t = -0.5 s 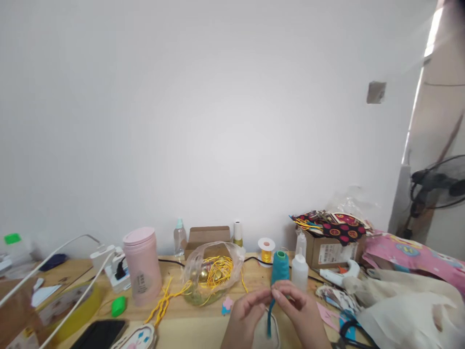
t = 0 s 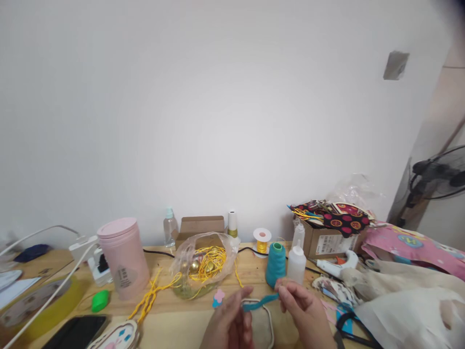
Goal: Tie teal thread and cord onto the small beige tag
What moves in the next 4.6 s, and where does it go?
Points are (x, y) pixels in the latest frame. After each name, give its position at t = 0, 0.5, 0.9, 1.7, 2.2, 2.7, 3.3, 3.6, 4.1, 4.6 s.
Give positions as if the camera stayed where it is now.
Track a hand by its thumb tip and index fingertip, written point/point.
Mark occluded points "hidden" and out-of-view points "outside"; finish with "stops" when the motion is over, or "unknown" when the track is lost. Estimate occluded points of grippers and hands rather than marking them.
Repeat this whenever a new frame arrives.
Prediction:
teal thread bundle: (260, 302) (262, 317) (271, 318) (269, 302) (255, 311) (246, 319) (245, 328) (246, 331) (267, 319) (240, 303)
left hand: (246, 295)/(254, 292) (261, 314)/(263, 299) (259, 311)/(258, 297) (255, 308)/(256, 327) (256, 307)/(266, 311) (248, 301)/(248, 301) (245, 303)/(248, 300) (243, 303)/(245, 299) (244, 292)/(250, 296) (256, 309)/(264, 318)
right hand: (279, 289)/(276, 301) (274, 297)/(276, 312) (271, 299)/(276, 315) (285, 281)/(283, 294) (265, 321)/(260, 326) (258, 347)/outside outside outside (277, 295)/(279, 316) (258, 341)/(249, 347)

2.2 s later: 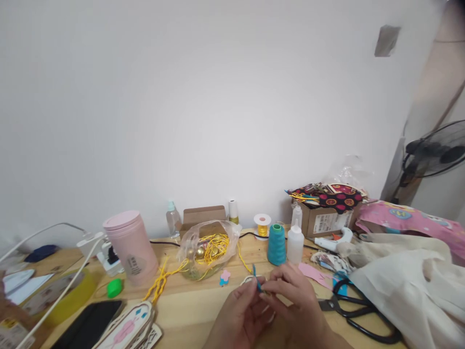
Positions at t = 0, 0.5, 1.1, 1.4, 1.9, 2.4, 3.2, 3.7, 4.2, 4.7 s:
teal thread bundle: (257, 281) (250, 289) (249, 297) (250, 299) (268, 286) (243, 276) (272, 277) (250, 298) (272, 293) (264, 278)
olive green cord: hidden hidden hidden hidden hidden hidden hidden (306, 287) (292, 336) (293, 334)
left hand: (258, 278)/(268, 281) (251, 274)/(251, 274) (248, 276)/(250, 274) (247, 278)/(248, 273) (246, 267)/(252, 270) (259, 279)/(266, 286) (255, 274)/(267, 295) (251, 276)/(252, 277) (256, 276)/(254, 266) (255, 272)/(253, 305)
right hand: (267, 289)/(263, 292) (261, 309)/(258, 318) (260, 318)/(257, 329) (261, 321)/(257, 334) (276, 265)/(279, 283) (261, 304)/(253, 310) (277, 279)/(272, 281) (261, 326)/(257, 334) (271, 278)/(271, 286) (277, 268)/(273, 274)

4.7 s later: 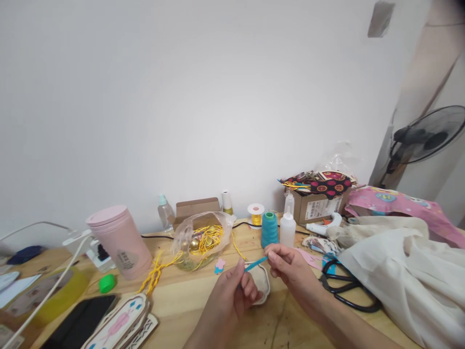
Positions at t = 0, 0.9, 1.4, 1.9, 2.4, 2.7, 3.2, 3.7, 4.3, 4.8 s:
teal thread bundle: (256, 264) (262, 281) (258, 279) (257, 272) (250, 270) (248, 273) (254, 267) (259, 273) (259, 285) (266, 302)
left hand: (247, 258)/(245, 290) (263, 277)/(263, 277) (261, 285)/(257, 271) (253, 282)/(254, 283) (246, 277)/(247, 274) (243, 280)/(242, 276) (244, 273)/(238, 254) (257, 269)/(254, 263) (253, 286)/(257, 294) (266, 276)/(272, 279)
right hand: (267, 253)/(265, 259) (262, 260)/(265, 270) (257, 271)/(256, 273) (263, 256)/(264, 263) (263, 256)/(265, 263) (262, 257)/(264, 264) (267, 251)/(268, 258) (262, 261)/(263, 266) (264, 265)/(265, 270) (263, 268)/(269, 273)

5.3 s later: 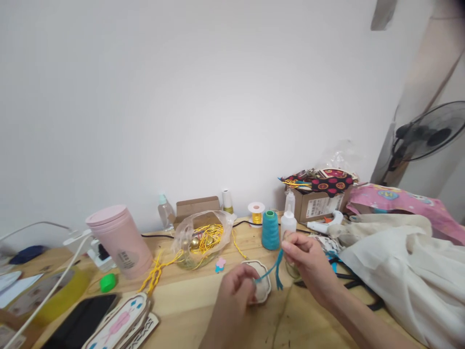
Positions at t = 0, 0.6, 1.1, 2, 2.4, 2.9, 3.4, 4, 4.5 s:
teal thread bundle: (275, 269) (275, 282) (264, 300) (264, 296) (262, 260) (264, 272) (254, 263) (261, 280) (262, 272)
olive green cord: (286, 301) (283, 312) hidden hidden (283, 310) stops
left hand: (256, 283)/(260, 282) (274, 288)/(282, 295) (268, 275)/(274, 282) (268, 275)/(276, 279) (244, 264)/(245, 276) (266, 275)/(260, 263) (232, 266)/(233, 246) (266, 275)/(261, 264) (251, 284)/(253, 248)
right hand: (280, 243)/(287, 257) (274, 248)/(283, 262) (264, 267)/(273, 274) (264, 264)/(273, 272) (278, 243)/(282, 254) (267, 258)/(276, 268) (272, 249)/(279, 262) (264, 262)/(273, 270) (272, 248)/(283, 263)

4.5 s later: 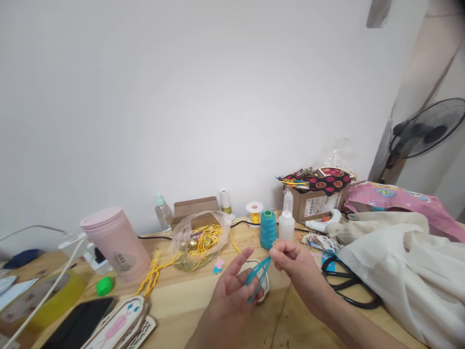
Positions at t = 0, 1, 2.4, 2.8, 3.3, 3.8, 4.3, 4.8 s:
teal thread bundle: (259, 273) (261, 259) (275, 258) (263, 270) (263, 299) (265, 297) (271, 276) (271, 273)
olive green cord: (280, 312) (283, 300) (285, 293) (281, 301) (279, 309) (280, 310) (283, 302) (284, 300)
left hand: (248, 286)/(250, 249) (244, 271)/(236, 291) (279, 307)/(286, 321) (257, 267)/(259, 262) (270, 281)/(276, 294) (272, 303)/(273, 303) (251, 275)/(257, 268) (270, 283)/(274, 309)
right hand: (270, 248)/(280, 263) (278, 239)/(286, 251) (281, 233)/(284, 241) (268, 252)/(273, 258) (262, 261)/(269, 268) (261, 265)/(270, 272) (272, 250)/(279, 258) (273, 248)/(280, 259)

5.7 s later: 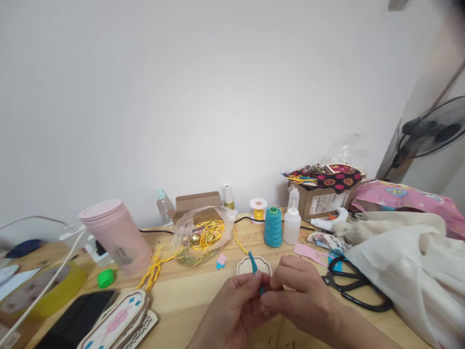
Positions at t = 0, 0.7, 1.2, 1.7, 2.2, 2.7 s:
teal thread bundle: (256, 272) (274, 294) (277, 298) (285, 264) (278, 278) (278, 283)
olive green cord: hidden (287, 324) (284, 329) (296, 295) (293, 306) (292, 307)
left hand: (261, 274)/(270, 283) (255, 261)/(283, 280) (282, 289)/(293, 299) (283, 307)/(293, 319) (282, 281)/(279, 267) (282, 285)/(278, 269)
right hand: (266, 289)/(268, 304) (271, 264)/(279, 275) (269, 259)/(276, 266) (288, 236)/(294, 250) (280, 246)/(289, 261) (278, 247)/(285, 260)

